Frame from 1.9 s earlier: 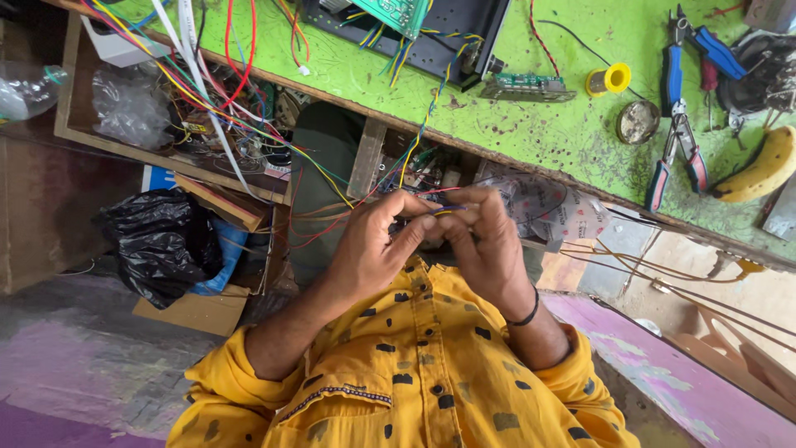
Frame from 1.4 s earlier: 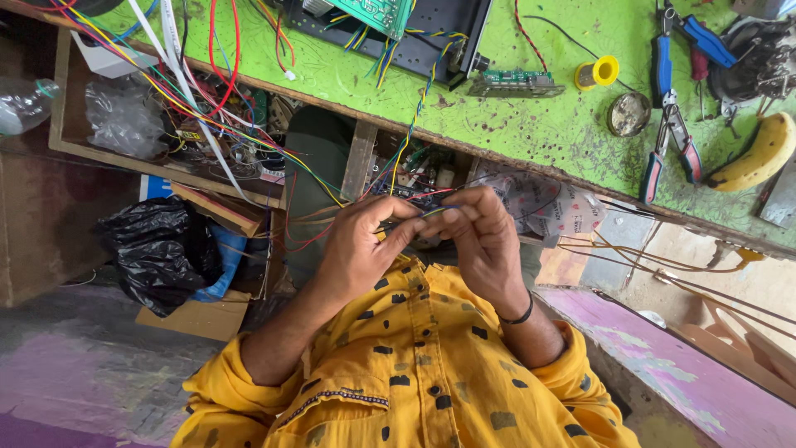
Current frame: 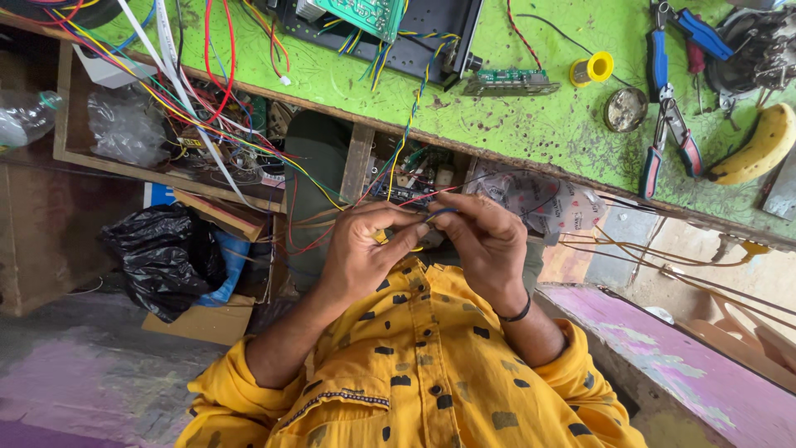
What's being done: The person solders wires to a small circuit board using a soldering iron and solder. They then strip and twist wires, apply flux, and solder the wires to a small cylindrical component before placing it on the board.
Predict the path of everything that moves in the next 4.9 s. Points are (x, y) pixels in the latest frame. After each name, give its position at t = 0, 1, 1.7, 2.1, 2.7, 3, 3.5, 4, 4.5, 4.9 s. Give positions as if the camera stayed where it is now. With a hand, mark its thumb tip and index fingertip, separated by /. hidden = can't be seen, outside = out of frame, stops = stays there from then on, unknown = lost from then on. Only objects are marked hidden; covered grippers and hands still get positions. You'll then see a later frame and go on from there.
bunch of yellow, blue and green wires: (435, 214) (457, 181) (460, 182) (459, 189) outside (405, 42) (398, 52) (389, 32) (389, 34) (414, 67)
blue-handled wire cutters: (674, 39) (674, 39) (674, 39) (674, 39) (674, 39) (674, 39) (674, 39) (674, 39) outside (529, 130)
left hand: (422, 229)/(422, 222) (462, 196)/(462, 155) (455, 193)/(456, 177) (455, 197)/(456, 184) (410, 8)/(407, 21) (379, 87)/(382, 89) (374, 104)/(374, 99) (351, 106)/(360, 91) (356, 108)/(370, 95) (384, 133)/(400, 113)
right hand: (444, 217)/(444, 196) (470, 174)/(476, 154) (469, 187)/(475, 175) (468, 187)/(472, 178) outside outside outside (665, 14)/outside (722, 0)/outside (518, 161)/(520, 118)

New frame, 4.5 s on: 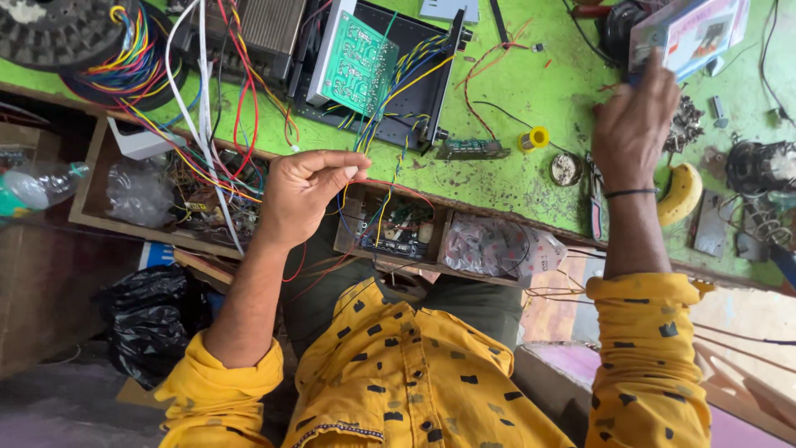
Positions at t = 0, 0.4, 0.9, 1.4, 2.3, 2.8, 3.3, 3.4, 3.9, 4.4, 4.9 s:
bunch of yellow, blue and green wires: (377, 115) (396, 137) (410, 168) (412, 170) (411, 170) (411, 171) (411, 170) (410, 170) (412, 171) (409, 160) (382, 43)
blue-handled wire cutters: (632, 78) (486, 182) (410, 223) (407, 226) (407, 226) (406, 226) (406, 226) (406, 226) (406, 227) (404, 228) (519, 92)
left hand: (351, 168)/(362, 158) (374, 186)/(386, 171) (376, 215)/(409, 188) (380, 215)/(413, 190) (375, 218)/(410, 187) (373, 220)/(408, 185) (373, 220)/(407, 186) (373, 220)/(408, 186) (373, 219)/(408, 186) (366, 222)/(403, 183) (323, 29)/(329, 23)
right hand: (621, 92)/(652, 59) (482, 207)/(481, 174) (413, 243)/(402, 198) (408, 246)/(396, 203) (406, 248)/(398, 208) (404, 248)/(397, 212) (403, 248)/(396, 213) (403, 248)/(396, 213) (403, 247)/(396, 212) (401, 245)/(394, 211) (502, 103)/(527, 71)

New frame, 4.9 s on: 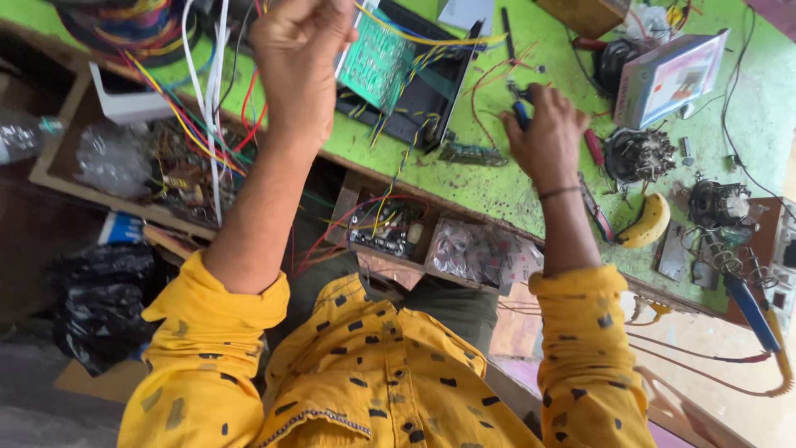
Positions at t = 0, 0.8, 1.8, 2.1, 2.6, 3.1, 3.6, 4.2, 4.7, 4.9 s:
bunch of yellow, blue and green wires: (410, 36) (336, 249) (409, 218) (414, 224) (413, 229) (415, 233) (415, 233) (414, 234) (402, 221) (403, 221)
red and black wire stripper: (595, 212) (595, 212) (488, 252) (446, 244) (442, 250) (441, 255) (440, 256) (438, 256) (446, 249) (448, 252)
left hand: (356, 13)/(362, 9) (338, 177)/(345, 174) (418, 220)/(415, 212) (415, 229)/(416, 221) (416, 237)/(416, 228) (417, 240)/(416, 232) (417, 240)/(416, 232) (417, 239)/(415, 231) (403, 222)/(401, 220) (406, 230)/(407, 219)
right hand: (503, 116)/(530, 89) (351, 299)/(369, 283) (481, 257)/(485, 238) (439, 258)/(453, 216) (438, 262)/(442, 235) (435, 267)/(439, 242) (434, 267)/(438, 243) (436, 270)/(439, 248) (442, 263)/(447, 238) (439, 263)/(442, 233)

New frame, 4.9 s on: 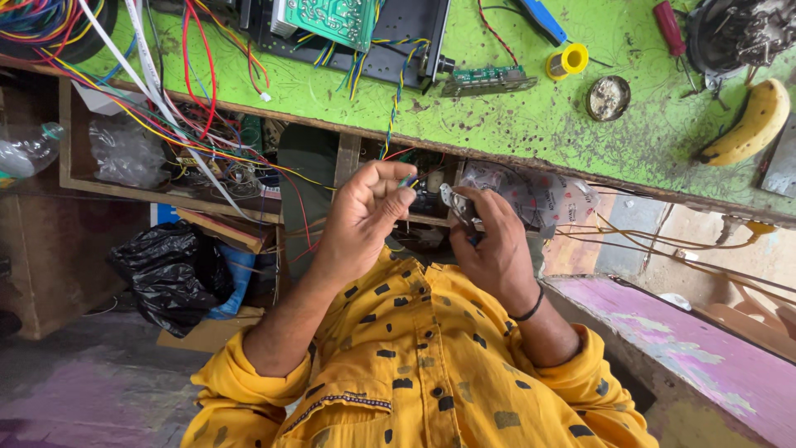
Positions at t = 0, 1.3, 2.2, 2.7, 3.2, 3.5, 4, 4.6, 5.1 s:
red and black wire stripper: (465, 212) (448, 214) (447, 220) (468, 225) (446, 214) (439, 215) (441, 217) stops
left hand: (410, 194)/(412, 178) (421, 201)/(420, 192) (420, 204)/(417, 196) (415, 204)/(417, 206) (410, 194)/(414, 197) stops
right hand: (457, 223)/(457, 189) (441, 229)/(442, 189) (446, 234)/(451, 221) (452, 243)/(445, 243) (440, 229)/(443, 189) (436, 234)/(435, 191) (438, 233)/(438, 203) (443, 235)/(447, 218) (437, 240)/(434, 224)

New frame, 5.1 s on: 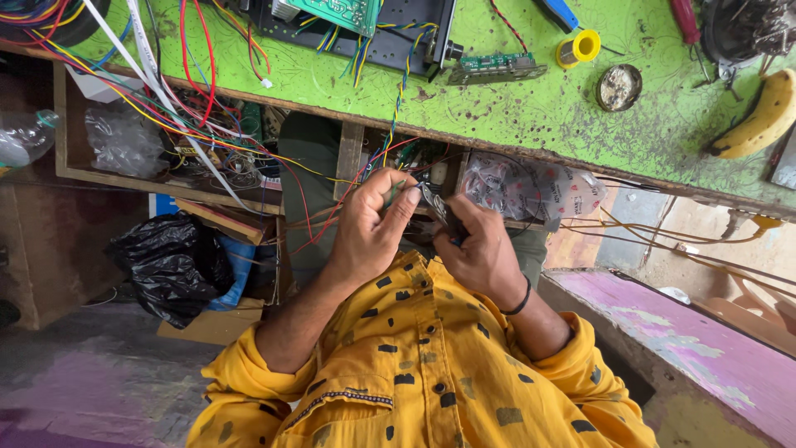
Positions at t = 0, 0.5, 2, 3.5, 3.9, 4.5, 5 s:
bunch of yellow, blue and green wires: (410, 187) (411, 186) (440, 188) (417, 179) (413, 177) stops
red and black wire stripper: (446, 215) (706, 12) outside stops
small round flux tin: (618, 87) (618, 87) (618, 87) (442, 184) (435, 190) (437, 187) (428, 199)
left hand: (415, 191)/(415, 193) (404, 192)/(416, 181) (432, 196)/(434, 197) (412, 187)/(413, 196) (410, 183)/(409, 199) (408, 182)/(409, 192) (411, 183)/(400, 189)
right hand: (441, 233)/(439, 216) (666, 49)/(701, 16) (464, 193)/(459, 187) (435, 212)/(467, 162) (432, 213)/(458, 173) (433, 214)/(462, 166) (420, 226)/(449, 184)

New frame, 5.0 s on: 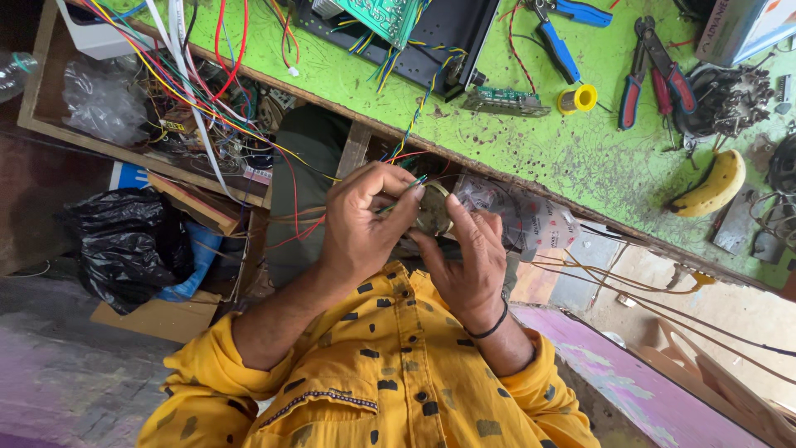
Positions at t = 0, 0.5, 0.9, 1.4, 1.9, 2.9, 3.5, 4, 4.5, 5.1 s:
bunch of yellow, blue and green wires: (417, 183) (427, 198) (428, 198) (424, 197) (416, 186) (410, 187) (382, 168) (392, 162) (406, 180) (479, 172)
small round flux tin: (432, 209) (453, 195) (447, 199) (444, 200) (441, 204) (608, 157) (613, 150) stops
small narrow green circuit board: (506, 102) (506, 102) (506, 102) (506, 102) (506, 102) (506, 102) (505, 119) (517, 135) (549, 136) (516, 171)
left hand: (417, 191)/(406, 195) (419, 204)/(411, 220) (424, 208)/(413, 224) (421, 204)/(409, 223) (416, 195)/(407, 202) (412, 195)/(408, 200) (384, 172)/(377, 178) (394, 170)/(392, 171) (409, 188)/(408, 189) (480, 181)/(479, 173)
right hand: (414, 235)/(453, 197) (445, 218)/(480, 177) (443, 223)/(467, 187) (442, 223)/(463, 186) (429, 232)/(470, 184) (581, 163)/(633, 152) (506, 136)/(515, 120) (551, 144)/(561, 124) (543, 182)/(545, 154) (525, 209)/(528, 186)

